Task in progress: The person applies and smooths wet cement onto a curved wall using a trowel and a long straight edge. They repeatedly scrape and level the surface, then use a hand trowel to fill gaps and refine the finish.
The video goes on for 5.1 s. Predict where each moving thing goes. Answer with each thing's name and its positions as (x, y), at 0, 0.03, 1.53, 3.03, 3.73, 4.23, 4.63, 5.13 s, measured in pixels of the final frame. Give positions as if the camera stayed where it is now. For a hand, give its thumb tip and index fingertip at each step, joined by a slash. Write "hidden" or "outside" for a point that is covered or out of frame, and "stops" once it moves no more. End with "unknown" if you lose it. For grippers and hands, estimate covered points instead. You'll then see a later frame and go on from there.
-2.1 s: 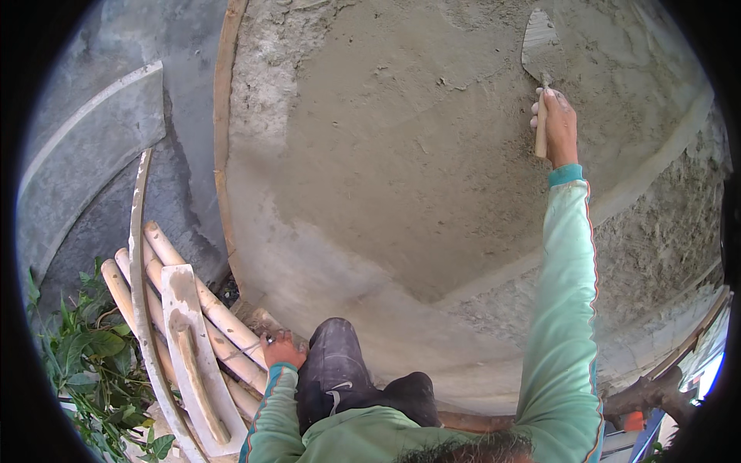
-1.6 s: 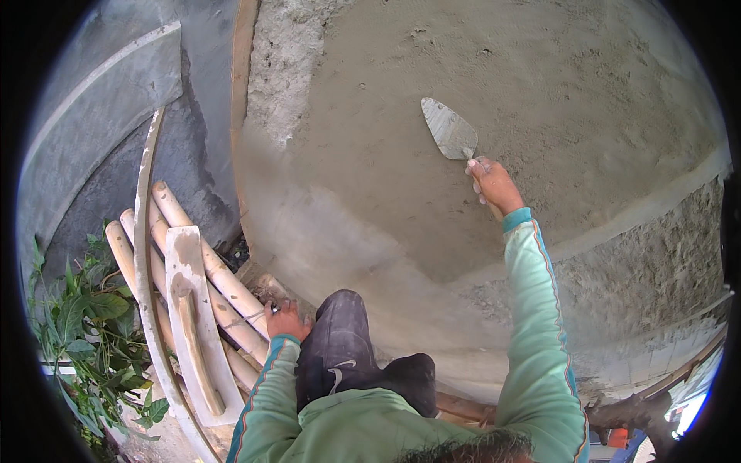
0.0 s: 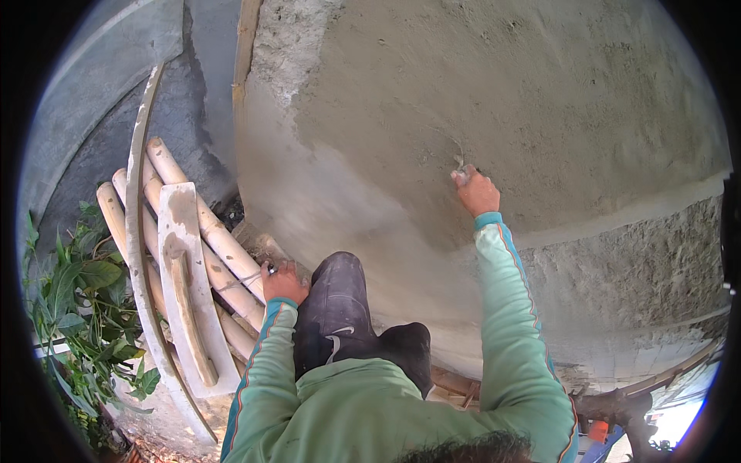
long white plastering float with wooden handle: (191, 292) (191, 292) (191, 292) (543, 162) (493, 133) (426, 135) (401, 78) (448, 65)
left hand: (305, 279)/(288, 261) (304, 279)/(288, 261) (298, 278)/(287, 265) (533, 198)/(522, 174) (509, 157)/(481, 135) (417, 122)/(389, 130) (389, 57)/(357, 64) (454, 48)/(422, 37)
right hand: (458, 173)/(470, 172) (466, 169)/(478, 169) (433, 461)/(433, 462) (646, 173)/(671, 175) unknown

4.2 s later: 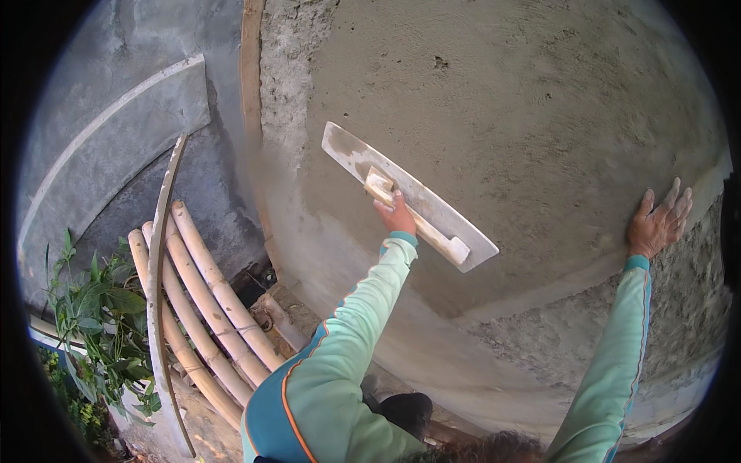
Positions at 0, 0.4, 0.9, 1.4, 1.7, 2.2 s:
long white plastering float with wooden handle: (410, 201) (377, 147) (412, 127) (411, 156) (486, 104) (499, 143)
left hand: (397, 189)/(377, 199) (360, 129)/(339, 138) (411, 109)/(384, 104) (385, 136)/(367, 145) (488, 81)/(449, 74) (503, 176)/(480, 140)

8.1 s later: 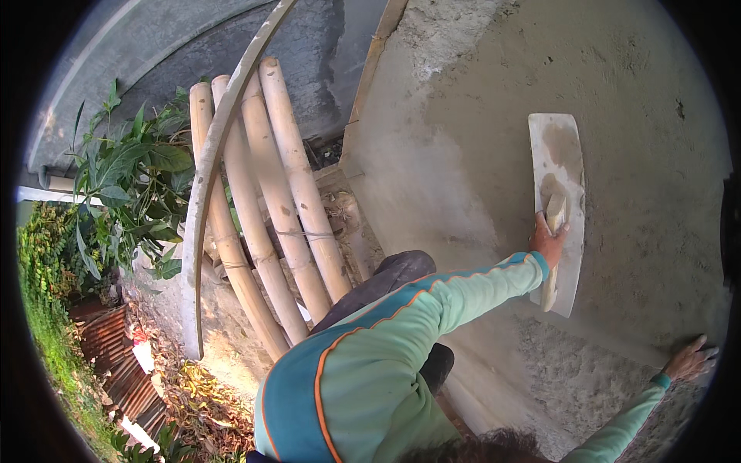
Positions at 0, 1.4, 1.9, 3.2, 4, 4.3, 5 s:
long white plastering float with wooden handle: (558, 214) (522, 119) (606, 76) (511, 92) (676, 90) hidden (676, 178)
left hand: (563, 225)/(545, 211) (321, 197)/(318, 183) (320, 198)/(316, 183) (323, 197)/(319, 184) (320, 193)/(316, 182) stops

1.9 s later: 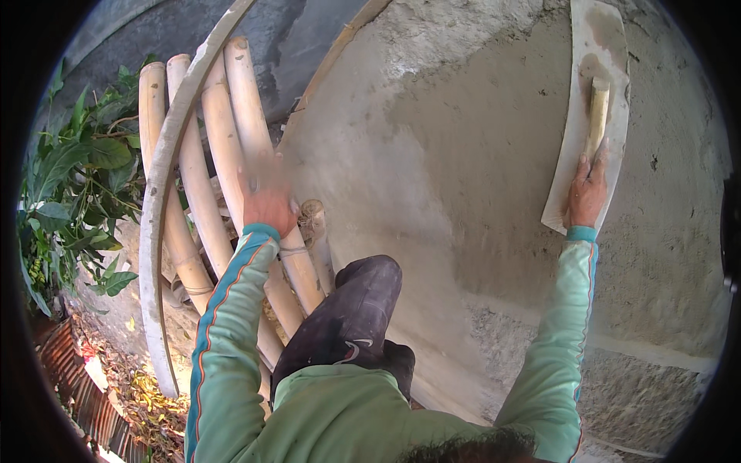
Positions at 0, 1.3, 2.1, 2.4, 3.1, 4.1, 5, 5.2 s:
long white plastering float with wooden handle: (594, 119) (495, 109) (655, 146) (682, 216) (636, 208) (507, 247) (493, 171) (497, 194)
right hand: (582, 158)/(603, 138) (489, 141)/(497, 114) (655, 176)/(667, 154) (669, 257)/(685, 246) (612, 251)/(637, 238) (498, 283)/(512, 262) (485, 197)/(493, 170) (490, 207)/(490, 184)

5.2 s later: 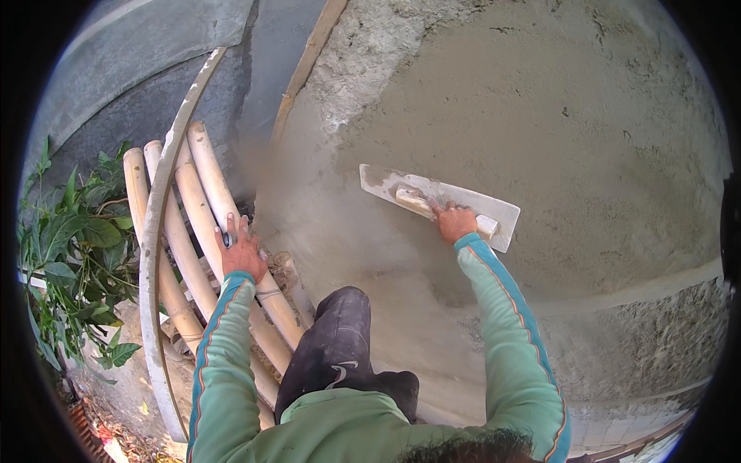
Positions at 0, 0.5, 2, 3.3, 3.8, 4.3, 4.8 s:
pointed metal trowel with wooden handle: hidden hidden outside (419, 198) (440, 146) (320, 308) (409, 248)
long white plastering float with wooden handle: (440, 206) (606, 173) (393, 259) (261, 283) (238, 294) (254, 259) (239, 313)
left hand: (261, 255)/(254, 240) (260, 254)/(250, 238) (400, 280)/(398, 269) (245, 308)/(248, 285) (228, 319)/(226, 296) (247, 295)/(231, 272) (252, 342)/(239, 317)
right hand: (438, 219)/(432, 199) (598, 218)/(617, 205) outside (432, 222)/(442, 212) (445, 164)/(440, 168) (358, 313)/(360, 299) (427, 270)/(438, 262)

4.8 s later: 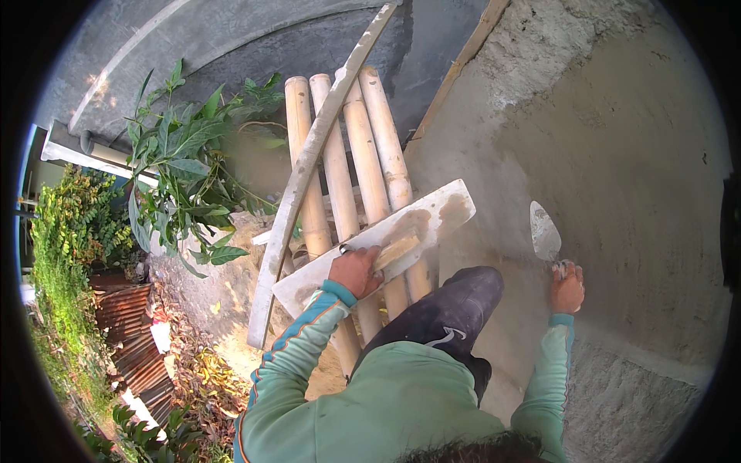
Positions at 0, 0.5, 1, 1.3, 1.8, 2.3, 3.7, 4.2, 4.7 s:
pointed metal trowel with wooden handle: (549, 243) (545, 271) (532, 270) (521, 228) (610, 127) (625, 145) (590, 122) (573, 262) (517, 455)
left hand: (379, 278)/(376, 251) (372, 219)/(372, 188) (359, 226)/(376, 192) (357, 225)/(373, 193) (359, 219)/(375, 188) (360, 219)/(376, 186) (360, 219)/(375, 185) (354, 215)/(373, 184) (347, 202)/(366, 176)
right hand: (556, 271)/(568, 267) (553, 298)/(565, 294) (539, 297)/(550, 295) (532, 256)/(544, 252) (611, 148)/(608, 162) (619, 170)/(619, 182) (591, 151)/(588, 157) (566, 278)/(576, 280) outside

